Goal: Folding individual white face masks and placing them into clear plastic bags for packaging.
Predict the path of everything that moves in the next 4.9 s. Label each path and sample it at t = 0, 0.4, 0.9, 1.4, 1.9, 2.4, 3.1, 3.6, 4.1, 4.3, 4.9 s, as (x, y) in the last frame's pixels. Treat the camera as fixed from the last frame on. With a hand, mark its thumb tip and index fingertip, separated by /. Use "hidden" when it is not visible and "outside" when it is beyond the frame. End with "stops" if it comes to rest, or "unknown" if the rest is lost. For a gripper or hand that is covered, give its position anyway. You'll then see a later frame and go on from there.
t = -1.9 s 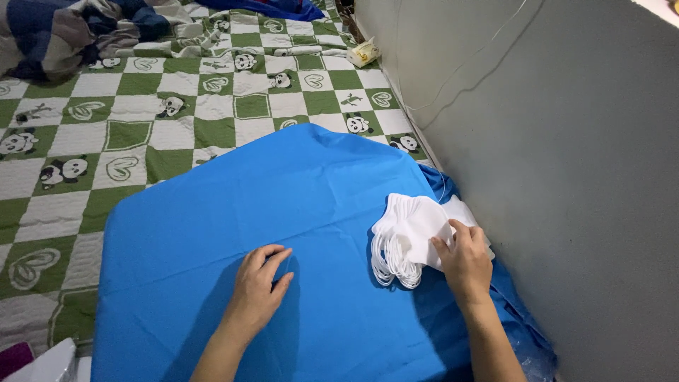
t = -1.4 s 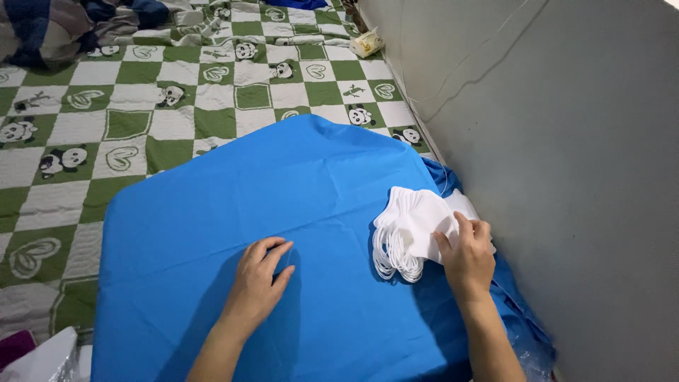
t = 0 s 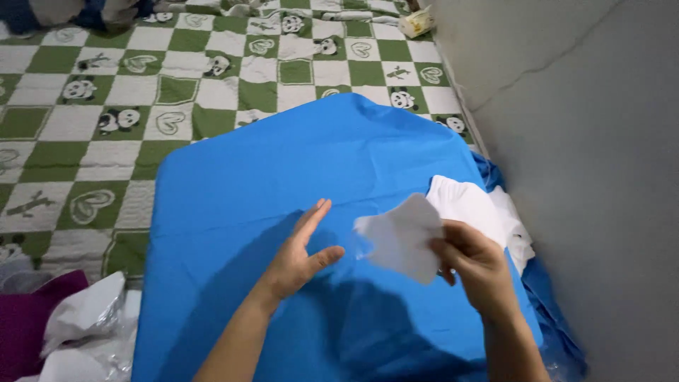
white face mask: (403, 239) (354, 231) (351, 233) (353, 232) (353, 232) (353, 232) (353, 232) hidden hidden hidden hidden
white face mask: (473, 209) (473, 209) (473, 209) (473, 209) (470, 219) (471, 220) (411, 238) (357, 230) (362, 228) (364, 223) (364, 223)
left hand: (346, 251)/(331, 203) (307, 233)/(308, 219) (307, 242)/(306, 226) (309, 230)/(304, 222) (309, 231)/(306, 223) (310, 227)/(309, 217) (359, 269)/(356, 223) (306, 239)/(315, 222) (303, 243)/(308, 229) (309, 240)/(306, 228) (313, 233)/(308, 224)
right hand: (435, 243)/(435, 227) (379, 233)/(377, 208) (380, 233)/(376, 221) (477, 233)/(497, 219) (473, 234)/(500, 216) (488, 232)/(507, 212) (452, 238)/(445, 247) (385, 238)/(382, 214) (376, 242)/(370, 228) (411, 233)/(410, 217) (473, 230)/(501, 220)

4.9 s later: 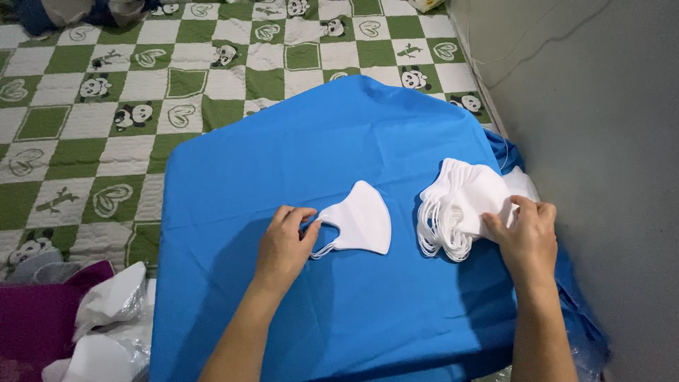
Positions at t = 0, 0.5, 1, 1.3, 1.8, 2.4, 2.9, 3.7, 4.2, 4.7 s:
white face mask: (485, 202) (490, 202) (397, 221) (366, 215) (359, 221) (357, 220) (360, 220) (360, 220) hidden hidden
white face mask: hidden hidden (484, 202) (484, 202) (484, 202) (484, 202) (484, 202) (437, 219) (362, 217) (358, 219)
left hand: (318, 222)/(313, 213) (322, 220)/(321, 209) (355, 252)/(348, 200) (322, 235)/(323, 192) (313, 231)/(319, 211) (312, 229)/(314, 219) (325, 221)/(318, 213) (345, 242)/(338, 196) (319, 222)/(321, 206) (312, 228)/(318, 214)
right hand: (486, 214)/(516, 203) (511, 209)/(521, 197) (429, 238)/(429, 202) (401, 227)/(403, 190) (392, 228)/(387, 198) (395, 226)/(387, 207) (497, 217)/(523, 194) (472, 232)/(471, 220) (393, 223)/(392, 196) (387, 226)/(378, 211)

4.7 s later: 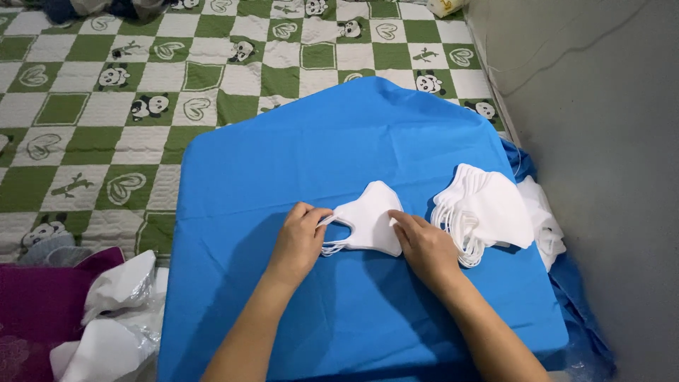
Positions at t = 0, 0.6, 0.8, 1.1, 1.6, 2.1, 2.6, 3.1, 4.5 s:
white face mask: (499, 209) (499, 209) (499, 209) (499, 209) (499, 209) (494, 210) (431, 218) (372, 221) (373, 220)
left hand: (323, 226)/(330, 212) (335, 222)/(328, 208) (333, 221)/(327, 206) (332, 220)/(328, 206) (333, 222)/(329, 206) (333, 222)/(329, 207) (378, 264)/(363, 197) (346, 229)/(338, 202) (334, 226)/(328, 207)
right hand: (398, 227)/(390, 212) (448, 221)/(448, 201) (501, 223)/(523, 197) (501, 223)/(527, 204) (500, 222)/(519, 209) (503, 224)/(513, 218) (443, 241)/(442, 210) (398, 229)/(396, 200) (506, 224)/(535, 203)

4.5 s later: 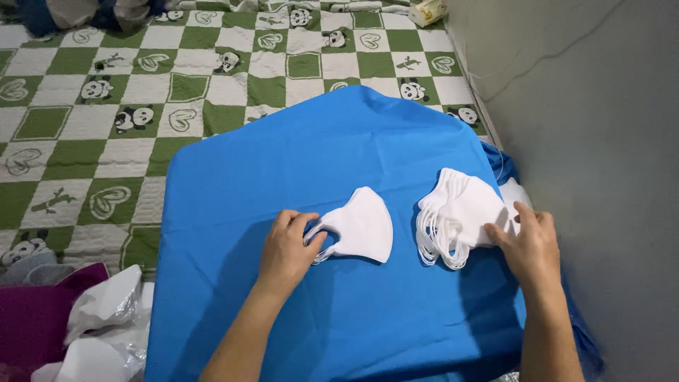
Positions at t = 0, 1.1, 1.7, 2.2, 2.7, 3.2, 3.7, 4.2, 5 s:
white face mask: (477, 211) (476, 211) (449, 224) (361, 222) (357, 225) (362, 225) (362, 225) (362, 225) hidden
white face mask: hidden hidden (479, 205) (479, 205) (479, 205) (479, 205) (476, 209) (454, 221) (357, 225)
left hand: (323, 233)/(316, 215) (323, 232)/(317, 214) (352, 251)/(343, 206) (319, 227)/(319, 204) (313, 235)/(316, 219) (323, 231)/(315, 216) (322, 227)/(314, 215) (342, 238)/(335, 206) (319, 232)/(321, 214)
right hand: (490, 226)/(517, 204) (497, 223)/(506, 201) (481, 236)/(484, 226) (392, 228)/(392, 202) (384, 232)/(377, 218) (444, 220)/(456, 192) (474, 221)/(502, 198) (480, 229)/(476, 222) (388, 225)/(383, 202)

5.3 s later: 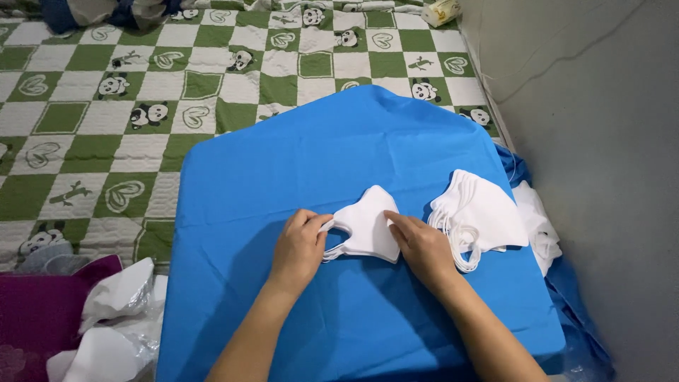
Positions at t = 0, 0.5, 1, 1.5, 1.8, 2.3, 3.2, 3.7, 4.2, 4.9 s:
white face mask: (492, 212) (492, 212) (492, 212) (492, 213) (498, 208) (395, 220) (372, 222) stops
left hand: (323, 232)/(328, 217) (331, 224)/(326, 209) (332, 225)/(328, 211) (331, 224)/(328, 210) (350, 232)/(344, 205) (339, 230)/(340, 205) (328, 226)/(331, 211) (327, 236)/(331, 215) (331, 227)/(326, 206) (331, 225)/(327, 206)
right hand: (393, 227)/(386, 212) (465, 216)/(473, 194) (488, 226)/(522, 203) (497, 220)/(515, 211) (499, 223)/(498, 217) (413, 227)/(410, 206) (398, 228)/(396, 208) (396, 228)/(394, 208) (489, 225)/(512, 199) (497, 221)/(512, 203)

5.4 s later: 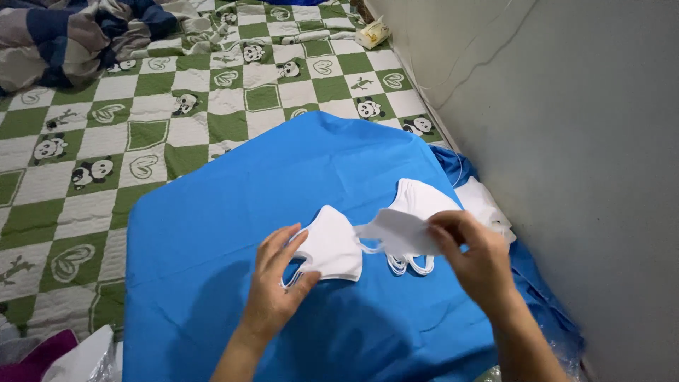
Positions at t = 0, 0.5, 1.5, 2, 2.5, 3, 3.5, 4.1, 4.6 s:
white face mask: (400, 232) (333, 242) (325, 246) (329, 245) (329, 245) (329, 245) (329, 245) hidden hidden
white face mask: (433, 201) (433, 201) (433, 201) (433, 201) (433, 201) (432, 215) (384, 244) (313, 250) (317, 248)
left hand: (314, 271)/(306, 234) (290, 256)/(288, 235) (287, 267)/(283, 246) (289, 257)/(276, 236) (288, 256)/(280, 236) (288, 256)/(280, 236) (319, 281)/(299, 229) (288, 259)/(287, 239) (290, 268)/(284, 246)
right hand: (434, 234)/(430, 219) (367, 237)/(361, 215) (353, 242)/(347, 229) (437, 225)/(455, 195) (434, 225)/(453, 202) (443, 221)/(455, 199) (420, 241)/(417, 236) (354, 241)/(345, 221) (352, 242)/(344, 233)

